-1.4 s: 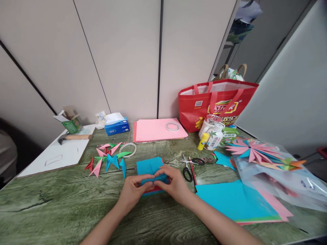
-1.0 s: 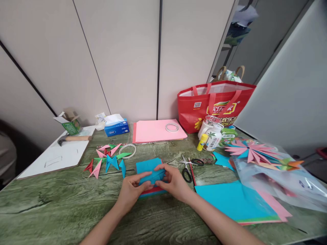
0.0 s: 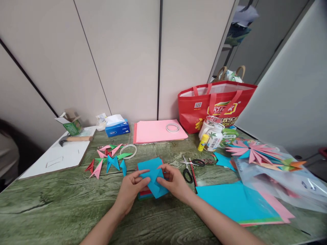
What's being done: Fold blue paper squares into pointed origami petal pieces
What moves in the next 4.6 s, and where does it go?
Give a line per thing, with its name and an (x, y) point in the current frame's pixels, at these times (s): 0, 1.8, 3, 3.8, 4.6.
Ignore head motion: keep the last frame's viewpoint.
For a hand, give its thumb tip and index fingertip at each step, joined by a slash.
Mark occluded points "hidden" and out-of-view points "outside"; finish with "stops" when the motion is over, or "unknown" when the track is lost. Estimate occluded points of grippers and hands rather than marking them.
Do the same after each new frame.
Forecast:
folded blue paper square: (154, 182) (151, 184) (150, 189) (154, 197) (155, 200)
left hand: (151, 179)/(151, 171) (151, 178)/(149, 187) (152, 180)/(147, 189) (159, 189)/(157, 194) (161, 192)/(159, 199)
right hand: (157, 179)/(157, 172) (157, 187)/(149, 173) (153, 188)/(157, 183) (155, 182)/(152, 180) (155, 179)/(158, 185)

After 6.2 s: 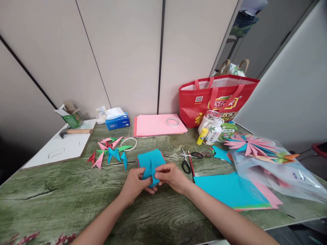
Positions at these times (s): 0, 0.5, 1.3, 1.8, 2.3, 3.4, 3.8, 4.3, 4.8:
folded blue paper square: (152, 174) (149, 170) (152, 171) (155, 176) (155, 176) (155, 175) (156, 179) (157, 179) (158, 183)
left hand: (157, 178)/(155, 179) (157, 178)/(154, 176) (156, 174)/(155, 179) (160, 180)/(159, 186) (160, 178)/(160, 183) (159, 178)/(158, 181) (161, 182)/(159, 186) (162, 183)/(157, 187) (164, 184)/(160, 187)
right hand: (155, 175)/(154, 173) (156, 176)/(154, 171) (156, 175)/(157, 171) (158, 169)/(157, 172) (155, 170)/(157, 170) (156, 177)/(157, 164) (159, 168)/(156, 167) (158, 167)/(158, 168) (158, 164)/(159, 172)

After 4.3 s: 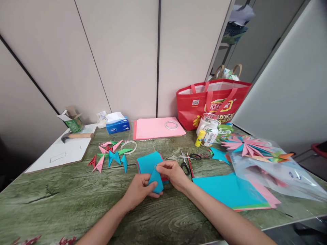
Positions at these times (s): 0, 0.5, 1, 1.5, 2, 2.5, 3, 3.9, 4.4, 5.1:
folded blue paper square: (156, 180) (157, 184) (157, 185) (154, 181) (154, 181) (150, 177) (149, 177) (155, 182) (156, 177) (153, 170)
left hand: (161, 183)/(157, 188) (163, 185)/(159, 188) (163, 185)/(161, 190) (158, 178)/(155, 183) (159, 179)/(157, 180) (155, 175)/(154, 175) (153, 175)/(154, 175) (158, 178)/(160, 184) (157, 175)/(160, 184) (152, 171)/(151, 170)
right hand: (157, 168)/(157, 169) (157, 166)/(158, 173) (157, 168)/(159, 176) (154, 169)/(158, 177) (155, 167)/(156, 174) unknown

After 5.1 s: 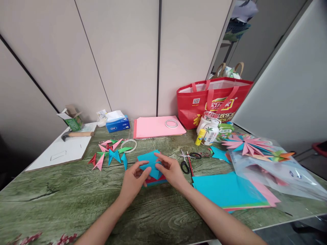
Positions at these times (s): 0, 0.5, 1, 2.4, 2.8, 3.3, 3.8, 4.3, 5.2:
folded blue paper square: (153, 169) (152, 168) (149, 175) (150, 173) (150, 173) (151, 173) (152, 176) (150, 173) (151, 168)
left hand: (152, 170)/(151, 169) (150, 168)/(146, 166) (149, 168)/(147, 173) (149, 169)/(147, 168) (147, 169)/(148, 170) (149, 171)/(147, 170) (152, 173)/(149, 170) (149, 170)/(148, 170) (149, 168)/(146, 163)
right hand: (155, 165)/(153, 156) (155, 168)/(156, 160) (153, 172)/(151, 161) (152, 169)/(152, 167) (152, 169)/(151, 169) (153, 170)/(152, 168) (153, 172)/(153, 169) (153, 171)/(153, 169) (159, 171)/(153, 174)

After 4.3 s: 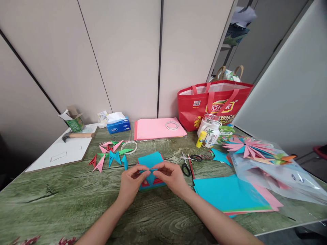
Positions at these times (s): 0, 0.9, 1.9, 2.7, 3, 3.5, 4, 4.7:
left hand: (150, 172)/(149, 172) (150, 171)/(147, 165) (151, 172)/(148, 174) (152, 173)/(147, 168) (154, 175)/(148, 175) (151, 172)/(147, 174) (151, 172)/(148, 175) (153, 174)/(149, 178)
right hand: (154, 173)/(154, 171) (160, 173)/(154, 176) (153, 174)/(154, 170) (154, 173)/(155, 172) (154, 175)/(158, 170) (152, 179)/(153, 171) (152, 179)/(154, 173) (149, 184)/(153, 177)

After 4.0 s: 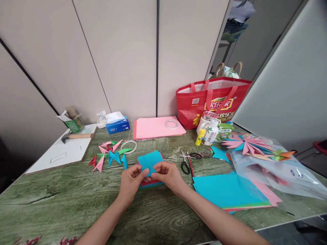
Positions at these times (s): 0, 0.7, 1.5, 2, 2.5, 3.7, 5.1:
stack of large colored sheets with blue on top: (229, 191) (229, 191) (229, 191) (229, 191) (229, 191) (233, 201) (234, 203)
right hand: (151, 178)/(153, 172) (148, 183)/(152, 176) (153, 174)/(157, 170) (151, 178)/(157, 172) (153, 172)/(154, 169) (213, 194)/(207, 183) (155, 173)/(158, 176)

